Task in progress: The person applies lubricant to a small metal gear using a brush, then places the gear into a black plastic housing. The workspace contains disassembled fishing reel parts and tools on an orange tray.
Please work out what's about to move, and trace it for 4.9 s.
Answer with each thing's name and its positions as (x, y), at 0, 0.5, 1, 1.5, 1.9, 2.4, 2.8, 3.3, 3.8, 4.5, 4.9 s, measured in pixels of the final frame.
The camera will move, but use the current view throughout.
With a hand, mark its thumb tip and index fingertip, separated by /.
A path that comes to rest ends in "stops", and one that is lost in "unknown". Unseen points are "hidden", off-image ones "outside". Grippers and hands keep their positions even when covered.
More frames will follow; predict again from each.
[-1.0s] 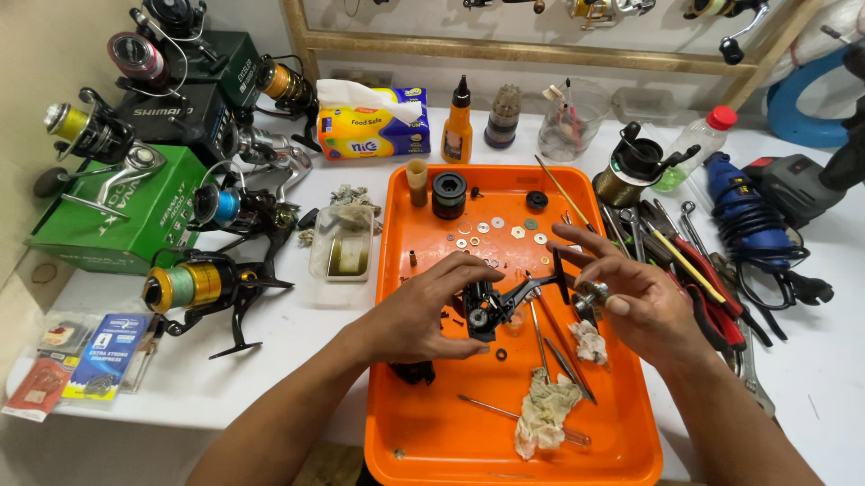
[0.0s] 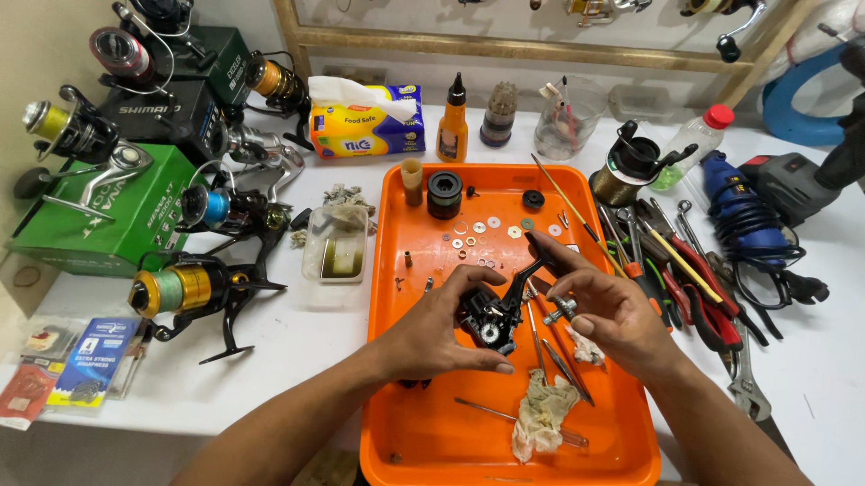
black reel housing: (492, 313) (488, 308) (490, 318) (491, 320) (493, 321) (495, 319) (476, 305) (468, 305) (472, 322) (473, 320) (469, 314)
small metal gear with shaft: (564, 309) (561, 311) (521, 331) (505, 327) (503, 331) (498, 326) (469, 299) (464, 303) (470, 321) (471, 319) (468, 311)
large stained crumpled tissue: (543, 413) (543, 413) (543, 413) (543, 413) (543, 413) (543, 413) (543, 413) (536, 420) (532, 407) (536, 397) (541, 392)
thin clear-handled screwdriver: (514, 417) (514, 417) (514, 417) (514, 417) (514, 417) (514, 417) (514, 417) (514, 417) (506, 400) (512, 400) (521, 417)
left hand: (503, 367)/(497, 280) (502, 363)/(498, 289) (507, 372)/(498, 306) (509, 372)/(500, 307) (495, 363)/(504, 307) (492, 343)/(511, 277) (461, 276)/(483, 254) (470, 300)/(483, 248) (475, 326)/(492, 259) (474, 322)/(491, 259) (471, 312)/(487, 253)
right hand: (572, 330)/(550, 298) (556, 331)/(547, 297) (521, 343)/(520, 314) (507, 336)/(510, 307) (504, 340)/(509, 315) (507, 345)/(513, 296) (553, 395)/(529, 371) (557, 407)/(563, 409) (557, 403)/(543, 387) (540, 424)/(532, 387) (546, 308)/(575, 298)

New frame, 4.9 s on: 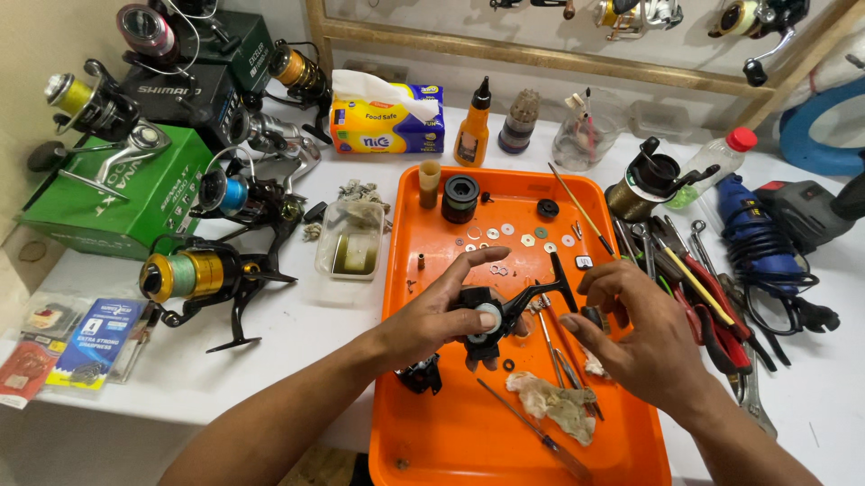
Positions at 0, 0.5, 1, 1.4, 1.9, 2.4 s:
black reel housing: (489, 320) (492, 324) (517, 340) (509, 305) (490, 299) (497, 327)
small metal gear with shaft: (488, 317) (495, 320) (517, 336) (507, 301) hidden hidden
left hand: (493, 319)/(510, 259) (492, 318)/(512, 257) (500, 362)/(523, 268) (494, 306)/(509, 258) (504, 327)/(503, 267) (504, 349)/(510, 310)
right hand: (565, 319)/(595, 311) (535, 329)/(521, 280) (546, 316)/(526, 291) (559, 290)/(551, 258) (541, 322)/(546, 290) (551, 359)/(574, 346)

